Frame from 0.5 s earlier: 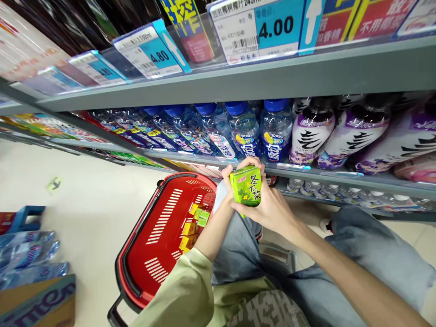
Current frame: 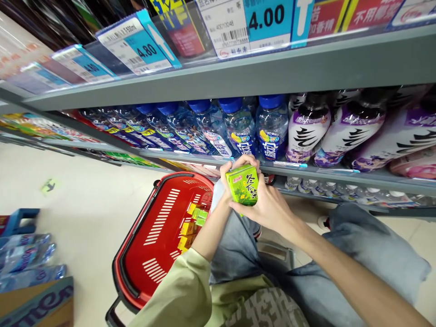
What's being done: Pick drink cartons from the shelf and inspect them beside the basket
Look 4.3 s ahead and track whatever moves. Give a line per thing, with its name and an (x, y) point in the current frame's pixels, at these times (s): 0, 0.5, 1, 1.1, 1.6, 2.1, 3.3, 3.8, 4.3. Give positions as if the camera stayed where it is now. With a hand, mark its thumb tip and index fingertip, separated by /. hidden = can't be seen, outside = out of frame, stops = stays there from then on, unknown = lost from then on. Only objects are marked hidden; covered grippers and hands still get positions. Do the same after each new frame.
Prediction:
green winter melon tea carton: (243, 184) (249, 185) (258, 181) (261, 179) (280, 173) (282, 174) (281, 173) (272, 175) (251, 175)
left hand: (228, 161)/(251, 169) (237, 161)/(257, 167) (244, 167)/(262, 160) (246, 173)/(259, 152) (261, 206)/(262, 158) (264, 209)/(266, 162) (262, 208)/(265, 164) (254, 195)/(257, 152) (238, 173)/(257, 151)
right hand: (230, 204)/(255, 176) (238, 203)/(260, 182) (249, 189)/(258, 170) (258, 181)/(256, 168) (292, 156)/(269, 163) (290, 158)/(266, 161) (290, 156)/(267, 161) (288, 163)/(272, 163) (249, 193)/(263, 166)

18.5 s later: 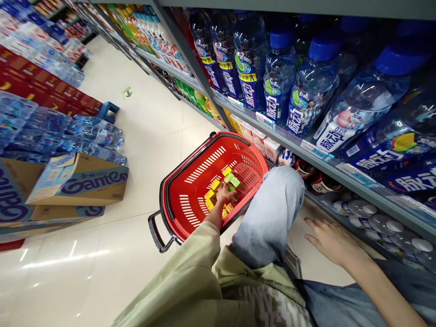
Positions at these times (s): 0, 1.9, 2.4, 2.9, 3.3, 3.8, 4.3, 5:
green winter melon tea carton: hidden hidden hidden hidden (224, 164) (335, 194) (395, 244) (386, 251)
right hand: (309, 233)/(306, 223) (309, 233)/(306, 223) (310, 234)/(307, 224) (322, 251)/(318, 242) (319, 242)/(315, 233) (329, 235)/(335, 210) (380, 243)/(396, 241) (367, 245)/(376, 238)

